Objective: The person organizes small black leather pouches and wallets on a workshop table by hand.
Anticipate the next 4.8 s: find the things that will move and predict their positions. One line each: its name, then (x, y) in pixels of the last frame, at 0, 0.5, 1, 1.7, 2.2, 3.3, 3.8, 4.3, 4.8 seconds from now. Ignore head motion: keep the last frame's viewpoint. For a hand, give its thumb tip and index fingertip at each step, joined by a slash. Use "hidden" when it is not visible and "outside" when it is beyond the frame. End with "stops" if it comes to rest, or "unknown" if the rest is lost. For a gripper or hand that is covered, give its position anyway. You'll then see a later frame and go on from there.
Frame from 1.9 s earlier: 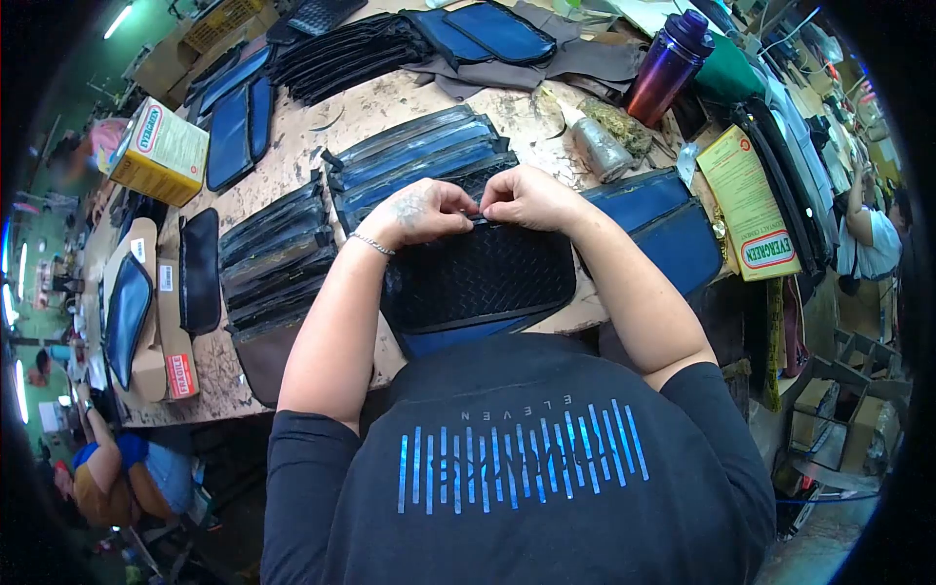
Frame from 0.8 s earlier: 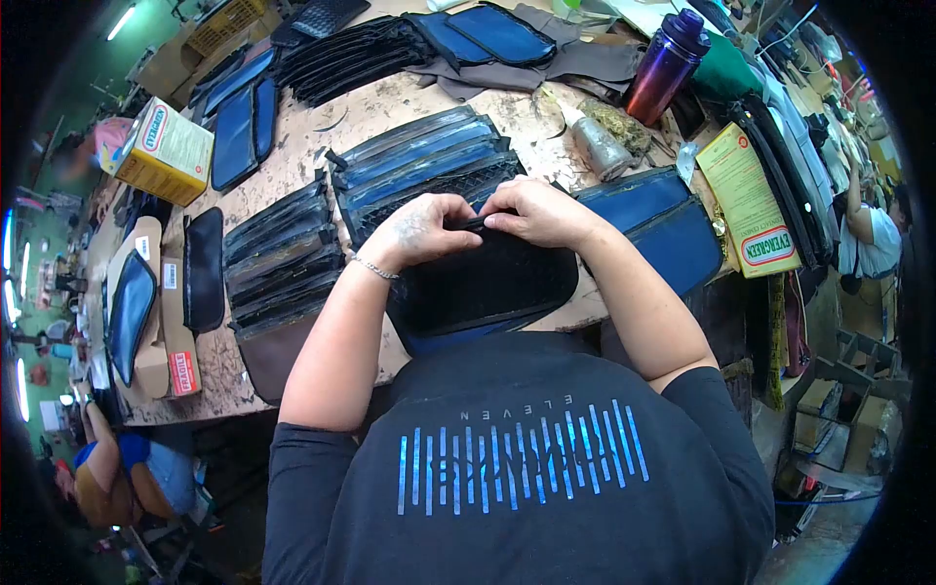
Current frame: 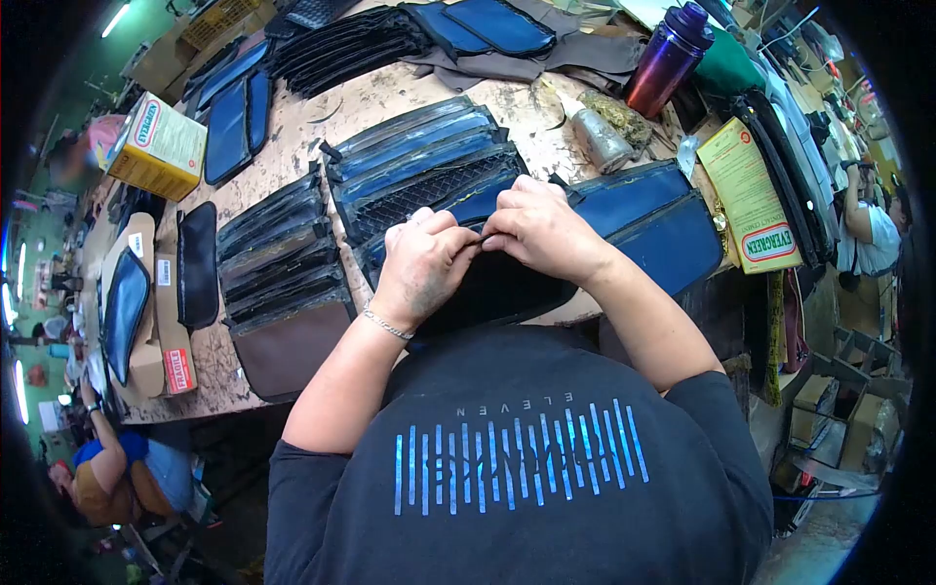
black woven leather pouch with blue back: (490, 285) (491, 288) (495, 290) (476, 275) (477, 275) (480, 288) (483, 292) (474, 288) (467, 289)
left hand: (473, 251)/(470, 241) (470, 249)/(467, 242) (485, 263)/(495, 253) (459, 236)/(438, 244) (454, 223)/(447, 241) (463, 267)/(445, 241) (402, 336)/(413, 327) (403, 355)/(402, 351) (407, 353)/(399, 331)
right hand: (495, 248)/(495, 237) (510, 251)/(528, 233) (522, 258)/(526, 250) (530, 206)/(555, 214) (523, 191)/(546, 216) (459, 251)/(471, 241) (562, 288)/(560, 278) (576, 276)/(572, 263) (563, 290)/(558, 268)

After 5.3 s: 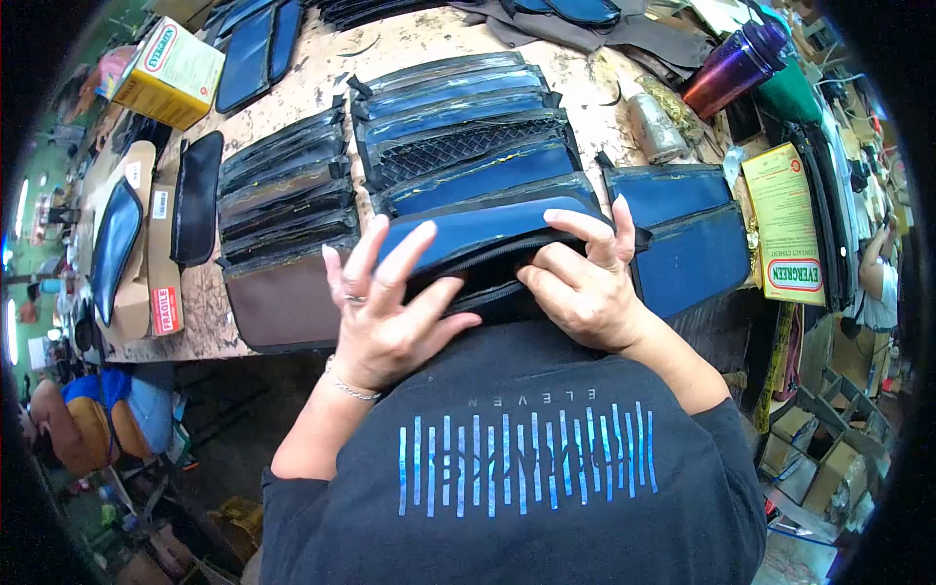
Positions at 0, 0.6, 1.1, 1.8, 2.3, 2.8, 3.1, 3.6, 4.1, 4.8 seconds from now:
black woven leather pouch with blue back: (490, 260) (510, 254) (508, 250) (525, 251) (499, 221) (476, 250) (473, 246) (477, 245) (487, 128) (512, 131)
left hand: (458, 313)/(447, 288) (446, 263)/(447, 274) (426, 272)/(436, 263) (506, 277)/(498, 273) (403, 274)/(386, 209) (411, 245)/(407, 214) (430, 214)/(417, 205) (404, 227)/(393, 176) (513, 231)/(515, 165) (447, 80)/(450, 73)
right hand: (536, 280)/(530, 279) (580, 241)/(588, 248) (585, 260)/(598, 244) (561, 271)/(549, 260) (607, 210)/(611, 190) (442, 220)/(452, 205) (454, 205)/(466, 199) (548, 204)/(549, 179) (538, 147)/(507, 114) (551, 212)/(564, 184)

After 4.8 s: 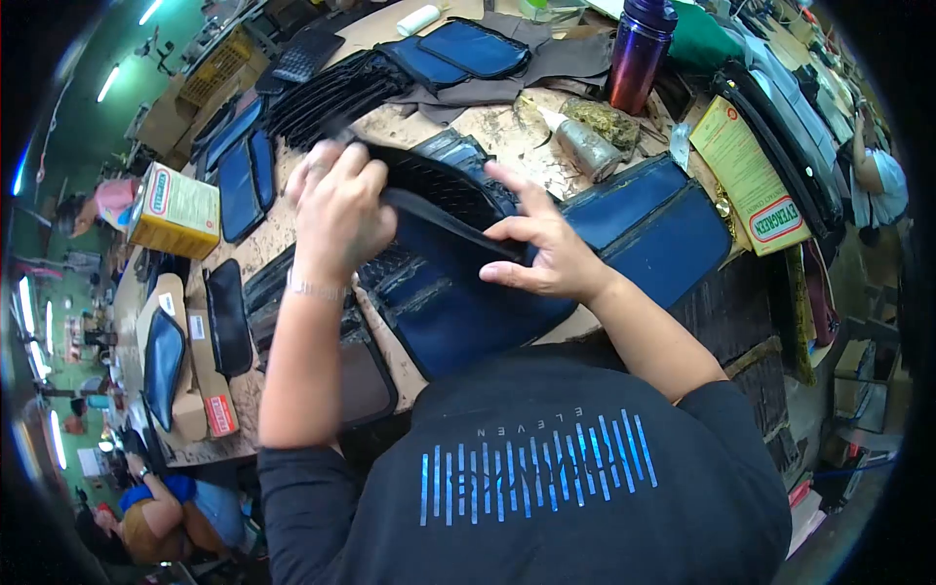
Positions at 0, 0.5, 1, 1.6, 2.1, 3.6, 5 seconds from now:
black woven leather pouch with blue back: (436, 219) (442, 276) (438, 277) (440, 279) (451, 280) (481, 282) (470, 298)
left hand: (378, 197)/(377, 191) (389, 303)/(376, 254) (392, 306)/(371, 289) (397, 310)/(374, 292) (447, 267)/(432, 245) (491, 234)/(470, 202) (428, 304)/(416, 299)
right hand: (487, 272)/(493, 244) (514, 231)/(501, 167) (505, 240)/(483, 200) (506, 242)/(495, 202) (517, 246)/(501, 241) (508, 237)/(511, 223) (531, 231)/(525, 223)

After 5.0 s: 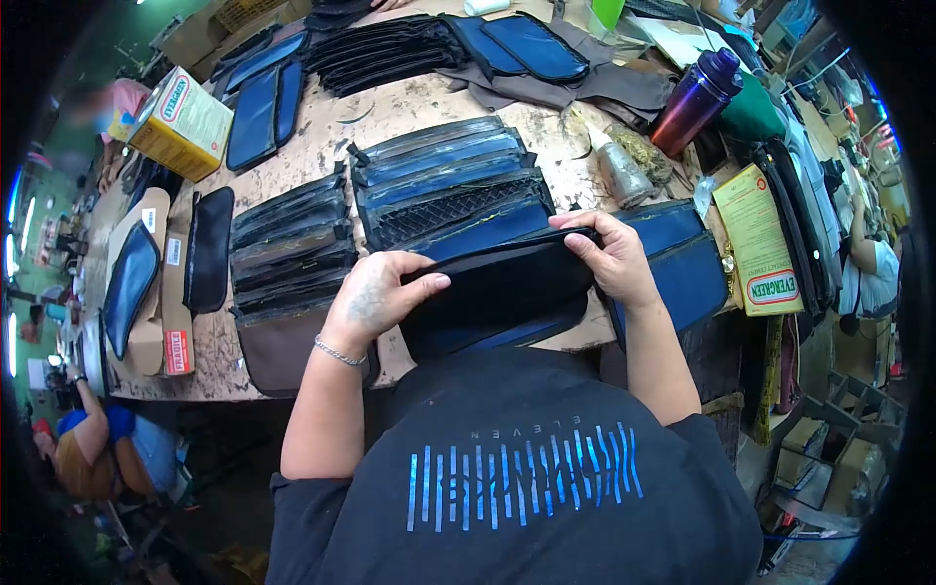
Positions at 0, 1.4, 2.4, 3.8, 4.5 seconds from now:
black woven leather pouch with blue back: (500, 285) (494, 292) (483, 286) (560, 53) (560, 53)
left hand: (447, 281)/(430, 274) (420, 288)/(409, 276) (404, 292)/(390, 250) (428, 206)/(484, 183) (507, 306)/(526, 269)
right hand: (568, 236)/(564, 227) (562, 236)/(559, 228) (550, 253)/(542, 196) (439, 290)/(451, 211) (469, 276)/(446, 245)

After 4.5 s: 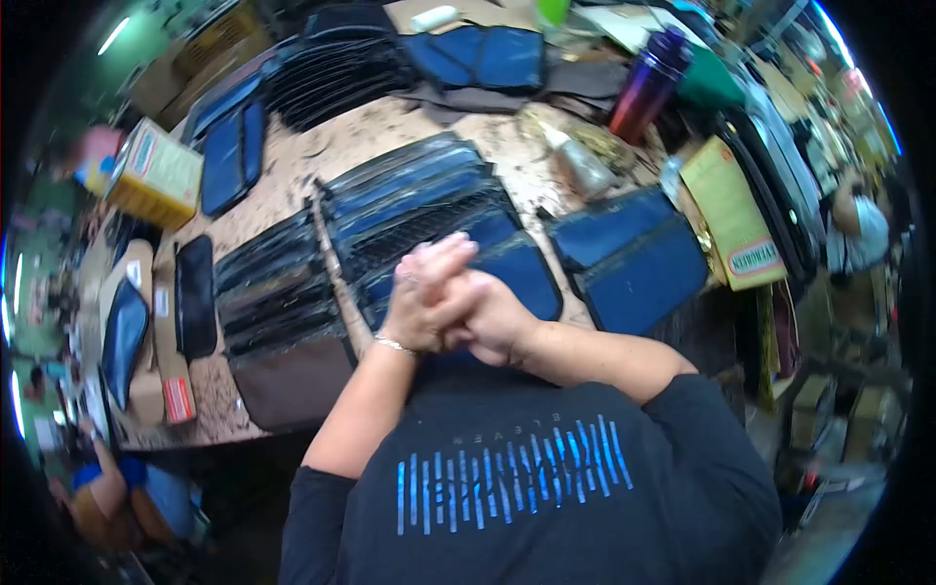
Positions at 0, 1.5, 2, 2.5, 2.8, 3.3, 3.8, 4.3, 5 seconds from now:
smooth dark blue leather pouch: (505, 290) (489, 309) (471, 318) (668, 192) (489, 235) (453, 302) (427, 269) (369, 311) (405, 319)
left hand: (476, 320)/(489, 283) (498, 282)/(493, 242) (452, 317)/(441, 259) (364, 297)/(359, 274) (364, 346)/(329, 271) (475, 312)/(497, 274) (448, 277)/(432, 261) (445, 309)/(452, 293) (471, 351)/(489, 340)
right hand: (433, 297)/(408, 270) (520, 284)/(529, 261) (545, 282)/(544, 267) (823, 234)/(825, 208) (656, 279)/(652, 237) (554, 267)/(559, 223) (487, 259)/(477, 234) (473, 291)/(475, 265) (518, 337)/(484, 301)

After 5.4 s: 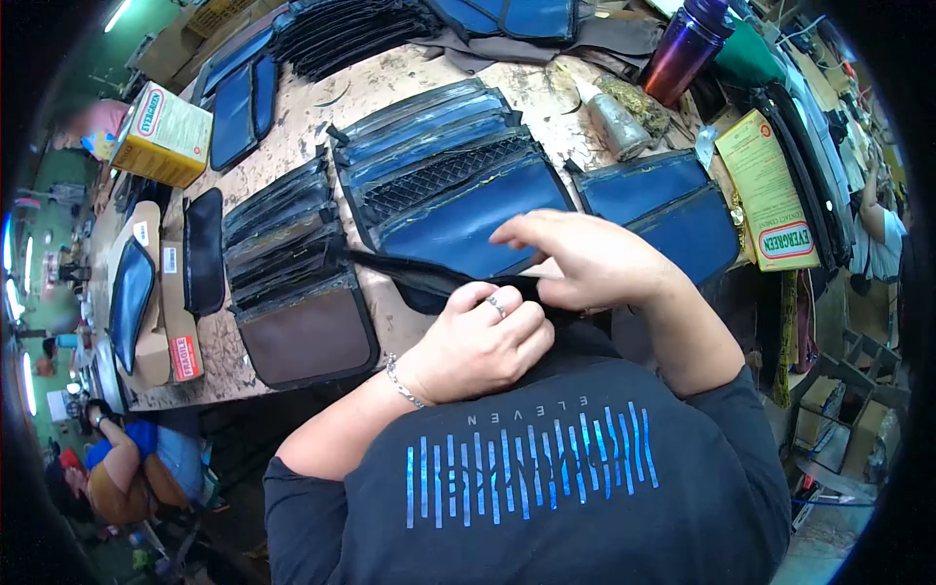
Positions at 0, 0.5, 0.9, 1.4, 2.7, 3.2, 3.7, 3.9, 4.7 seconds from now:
smooth dark blue leather pouch: (456, 285) (468, 267) (477, 309) (476, 284) (438, 282) (442, 284) (437, 301) (436, 302) (429, 296)
left hand: (524, 345)/(537, 330) (450, 343)/(444, 343) (506, 369)/(495, 363) (514, 379)/(485, 309) (487, 311)/(485, 278) (463, 305)/(474, 282) (484, 336)/(455, 320) (482, 308)/(446, 322) (469, 312)/(449, 317)
right hand: (542, 264)/(511, 226) (531, 206)/(513, 194) (493, 269)/(486, 236) (475, 232)/(476, 214) (503, 274)/(491, 260) (508, 267)/(489, 255) (491, 324)/(476, 303) (489, 344)/(468, 308) (494, 315)/(476, 301)

